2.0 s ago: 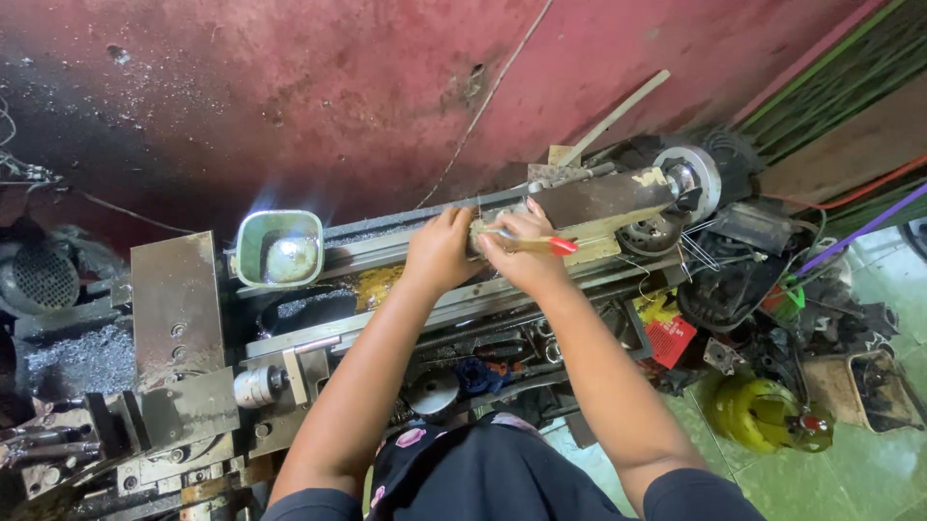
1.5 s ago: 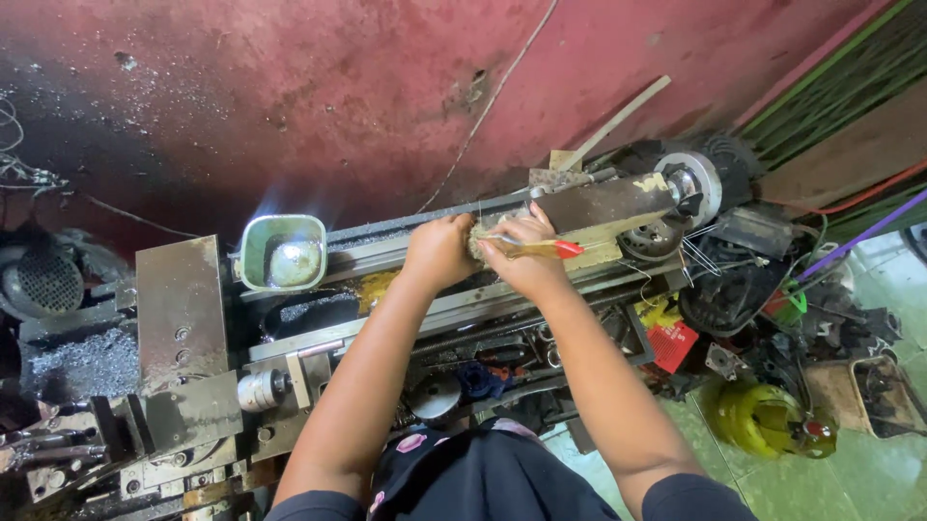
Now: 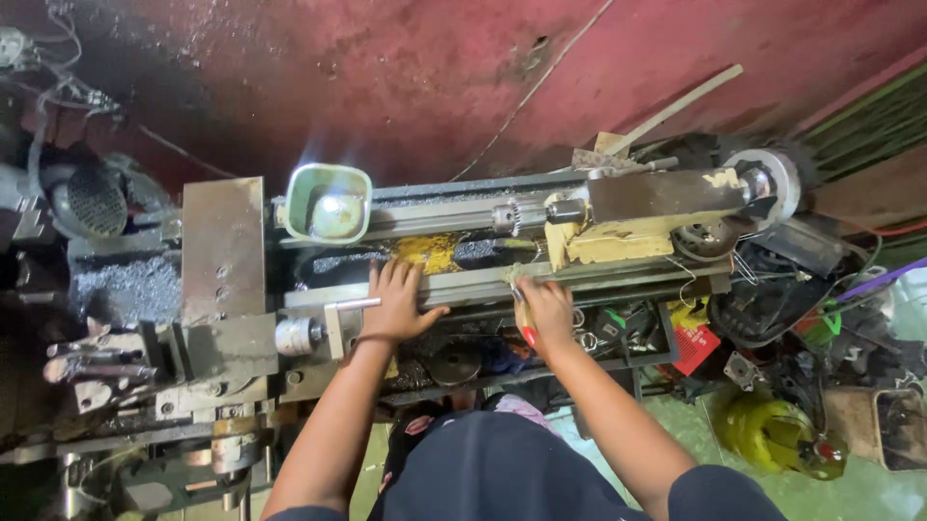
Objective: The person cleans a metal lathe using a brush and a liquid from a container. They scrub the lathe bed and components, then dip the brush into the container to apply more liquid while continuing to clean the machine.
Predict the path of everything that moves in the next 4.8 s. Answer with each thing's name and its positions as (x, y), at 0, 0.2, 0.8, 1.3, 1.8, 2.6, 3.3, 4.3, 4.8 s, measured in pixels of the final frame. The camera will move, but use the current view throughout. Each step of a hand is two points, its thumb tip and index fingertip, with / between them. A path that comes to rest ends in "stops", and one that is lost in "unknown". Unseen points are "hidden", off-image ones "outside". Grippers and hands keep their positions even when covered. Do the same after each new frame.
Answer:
pale green square plastic container: (329, 204) (329, 204) (329, 204) (335, 200) (337, 200) (330, 219) (315, 213) (305, 228) (302, 226)
wooden paintbrush with red tip: (523, 311) (504, 308) (492, 298) (494, 301) (476, 307) (437, 325) (421, 297) (406, 290) (431, 291)
left hand: (446, 313)/(422, 265) (443, 311)/(423, 266) (404, 306)/(387, 266) (377, 252)/(322, 202) (369, 244)/(313, 214) (355, 268)/(301, 214) (347, 256)/(282, 216) (330, 270)/(274, 227) (324, 272)/(270, 228)
right hand: (519, 300)/(520, 283) (499, 303)/(499, 285) (483, 286)/(485, 272) (477, 292)/(477, 274) (459, 302)/(467, 282) (421, 315)/(423, 295) (400, 297)/(397, 287) (381, 295)/(378, 288) (414, 291)/(414, 283)

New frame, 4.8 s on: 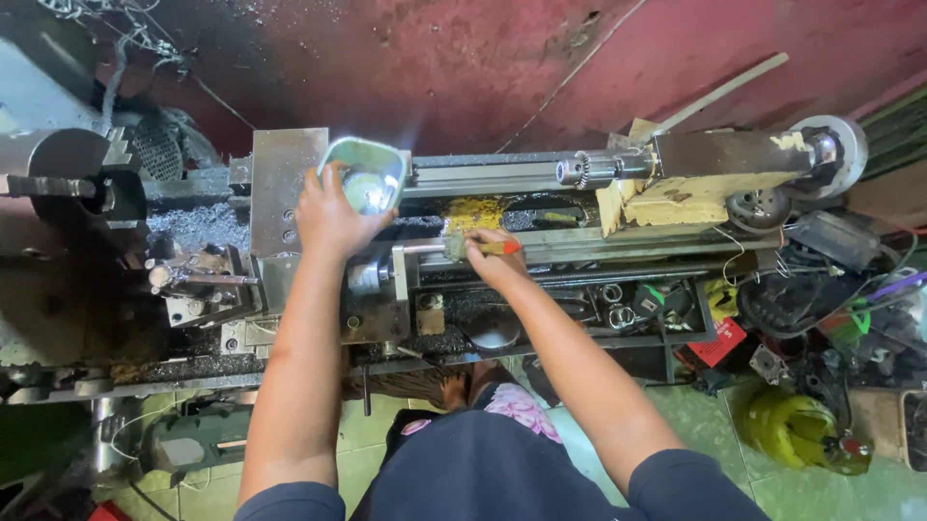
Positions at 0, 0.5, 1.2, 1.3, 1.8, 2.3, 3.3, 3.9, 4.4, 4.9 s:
pale green square plastic container: (364, 177) (375, 183) (372, 173) (372, 171) (377, 174) (381, 175) (385, 180) (382, 177) (370, 170) (344, 165)
wooden paintbrush with red tip: (484, 247) (497, 250) (501, 252) (505, 253) (514, 252) (543, 241) (579, 242) (546, 247) (503, 237) (464, 236)
left hand: (389, 217)/(341, 169) (401, 224)/(357, 172) (396, 219)/(354, 164) (395, 218)/(356, 162) (399, 218)/(361, 166) (401, 219)/(364, 168) (406, 221)/(367, 169) (403, 220)/(364, 169) (400, 210)/(350, 164) (385, 202)/(328, 161)
right hand: (467, 246)/(467, 240) (482, 247)/(482, 241) (488, 245)/(485, 242) (491, 248)/(487, 242) (503, 245)/(501, 241) (528, 239)/(526, 235) (571, 244)/(571, 244) (538, 246)/(539, 241) (486, 241)/(486, 237) (446, 238)/(443, 234)

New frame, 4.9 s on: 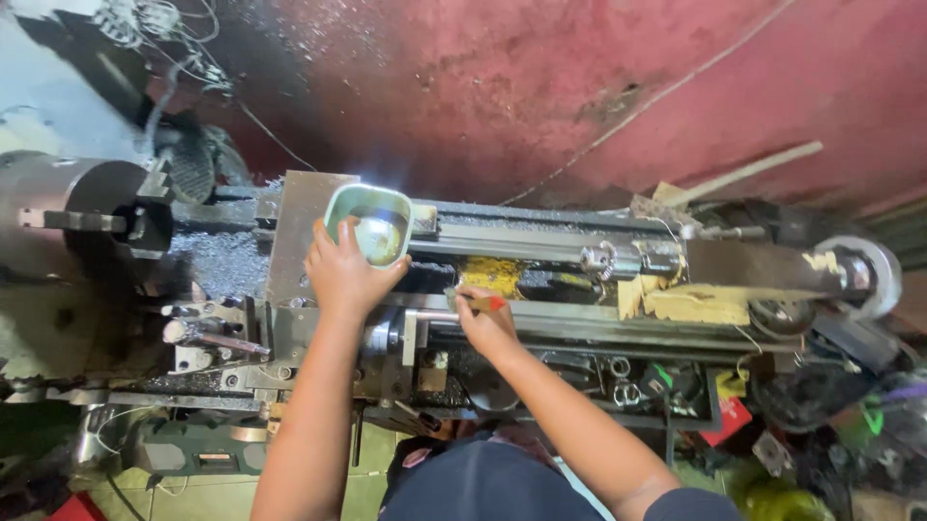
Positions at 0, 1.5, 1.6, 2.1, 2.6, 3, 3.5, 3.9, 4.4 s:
pale green square plastic container: (368, 226) (365, 232) (370, 231) (368, 231) (347, 225) (352, 228) (360, 230) (358, 229) (344, 226)
wooden paintbrush with red tip: (477, 301) (450, 280) (457, 282) (493, 299) (544, 306) (581, 315) (584, 315) (549, 311) (485, 295)
left hand: (402, 266)/(353, 222) (399, 264)/(345, 227) (402, 265)/(349, 225) (401, 261)/(349, 225) (388, 258)/(332, 229) (388, 260)/(336, 228) (393, 262)/(343, 229) (394, 261)/(342, 229) (385, 254)/(331, 230)
right hand: (458, 301)/(455, 296) (426, 291)/(421, 282) (434, 295)/(429, 285) (481, 300)/(477, 292) (537, 306)/(534, 296) (565, 314)/(564, 305) (570, 317)/(569, 311) (535, 309)/(532, 303) (467, 300)/(464, 297)

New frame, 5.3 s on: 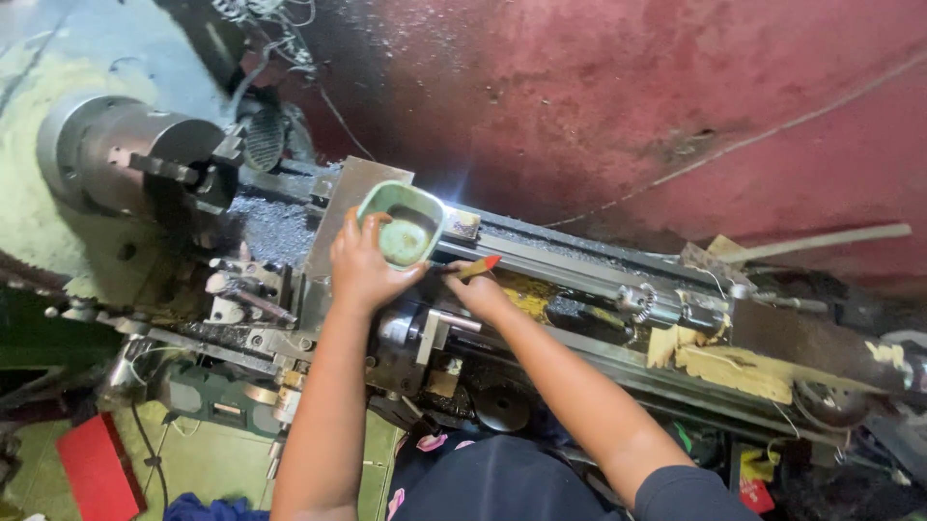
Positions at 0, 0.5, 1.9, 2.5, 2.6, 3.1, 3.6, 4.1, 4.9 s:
pale green square plastic container: (401, 226) (413, 227) (459, 234) (448, 231) (444, 229) (431, 222) (408, 210) (376, 206) (360, 204)
wooden paintbrush with red tip: (471, 269) (498, 286) (619, 340) (592, 320) (587, 315) (547, 299) (498, 287) (448, 267) (434, 251)
left hand: (424, 266)/(386, 221) (431, 273)/(400, 223) (469, 281)/(443, 227) (465, 275)/(434, 225) (461, 273)/(429, 224) (456, 263)/(417, 220) (441, 246)/(396, 211) (413, 236)/(363, 206) (404, 227)/(349, 207)
right hand: (439, 280)/(438, 269) (478, 293)/(475, 287) (603, 326)/(605, 325) (583, 307)/(578, 329) (578, 301)/(569, 317) (539, 288)/(542, 279) (489, 277)/(488, 264) (438, 260)/(435, 248) (417, 248)/(413, 235)

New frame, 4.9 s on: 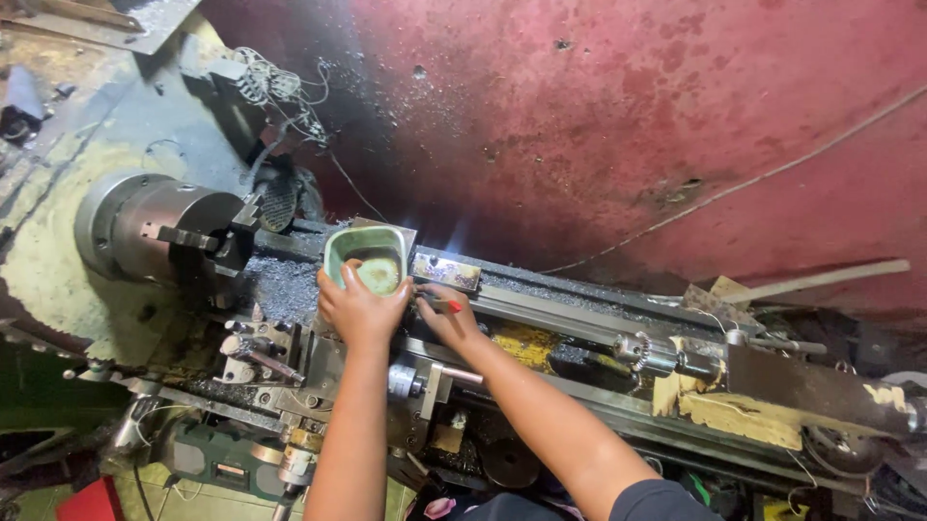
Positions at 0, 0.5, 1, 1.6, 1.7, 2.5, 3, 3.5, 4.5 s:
pale green square plastic container: (366, 262) (390, 262) (435, 270) (449, 281) (445, 280) (441, 280) (437, 276) (420, 268) (404, 261)
wooden paintbrush with red tip: (437, 302) (475, 310) (535, 329) (604, 351) (611, 353) hidden hidden (554, 310) (525, 284)
left hand: (407, 281)/(356, 265) (422, 292)/(379, 262) (454, 310)/(422, 266) (461, 320)/(435, 272) (460, 319)/(433, 273) (457, 317)/(427, 272) (455, 313)/(424, 271) (446, 300)/(407, 265) (435, 287)/(390, 260)
right hand: (421, 300)/(417, 288) (462, 305)/(456, 296) (521, 324)/(519, 313) (589, 359)/(588, 368) (603, 354)/(598, 367) (620, 353)/(612, 361) (618, 327)/(612, 326) (547, 307)/(546, 301) (501, 279)/(504, 278)

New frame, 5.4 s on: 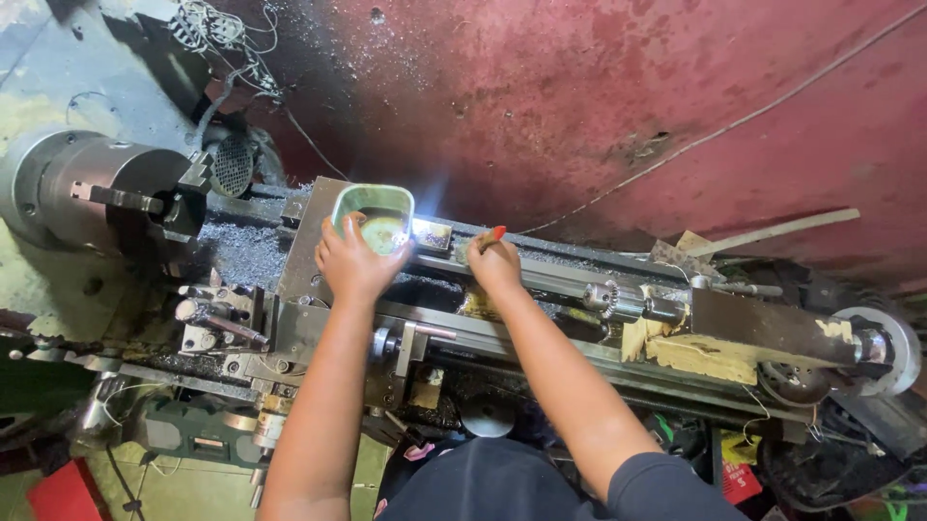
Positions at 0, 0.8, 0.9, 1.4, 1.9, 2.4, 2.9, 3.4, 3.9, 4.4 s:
pale green square plastic container: (374, 221) (385, 224) (389, 225) (421, 234) (360, 215) (315, 223) (310, 227) (312, 229) (321, 231) (305, 235)
wooden paintbrush with red tip: (482, 243) (547, 257) (551, 259) (572, 266) (556, 288) (496, 255) (444, 237) (423, 229) (427, 226) (419, 234)
left hand: (408, 245)/(359, 219) (417, 253)/(369, 219) (419, 256)/(375, 220) (437, 276)/(408, 228) (394, 252)/(347, 218) (355, 248)/(303, 227) (352, 249)/(305, 233) (350, 250)/(307, 235) (395, 252)/(389, 235) (386, 252)/(372, 237)
right hand: (473, 244)/(479, 251) (538, 258)/(543, 258) (542, 259)/(547, 258) (563, 264)/(568, 267) (545, 270)/(553, 263) (477, 253)/(478, 244) (432, 236)/(432, 228) (420, 233)/(423, 232) (421, 228)/(424, 226) (419, 232)/(419, 224)

